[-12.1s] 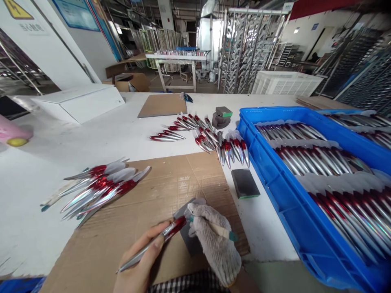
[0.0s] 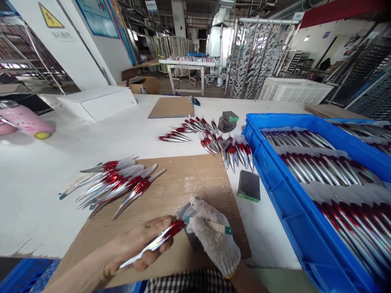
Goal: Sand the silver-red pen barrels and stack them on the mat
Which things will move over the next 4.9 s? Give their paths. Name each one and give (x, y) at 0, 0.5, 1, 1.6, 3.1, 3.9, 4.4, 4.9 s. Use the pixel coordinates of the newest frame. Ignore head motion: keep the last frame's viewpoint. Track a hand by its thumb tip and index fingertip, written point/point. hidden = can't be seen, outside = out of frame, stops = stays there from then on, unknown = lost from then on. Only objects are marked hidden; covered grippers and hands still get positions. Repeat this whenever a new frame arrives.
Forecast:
silver-red pen barrel: (162, 237) (163, 238) (163, 239) (163, 240) (173, 234) (174, 231) (178, 234) (184, 233)
dark sanding sponge with green edge: (249, 186) (249, 186) (249, 186) (249, 186) (207, 211) (213, 203) (196, 194) (191, 201)
thin sanding stick with teal ends: (211, 225) (210, 226) (210, 226) (210, 229) (217, 243) (217, 243) (203, 218) (206, 240)
left hand: (177, 218)/(171, 238) (177, 217)/(169, 239) (177, 219)/(169, 241) (177, 220)/(168, 242) (182, 223)/(173, 238) (184, 225)/(176, 235) (179, 239)/(178, 236) (176, 242)/(180, 237)
right hand: (196, 219)/(194, 201) (197, 217)/(190, 204) (197, 217)/(189, 206) (196, 220)/(188, 208) (213, 227)/(206, 202) (197, 227)/(195, 220) (197, 204)/(195, 202) (190, 209)/(189, 207)

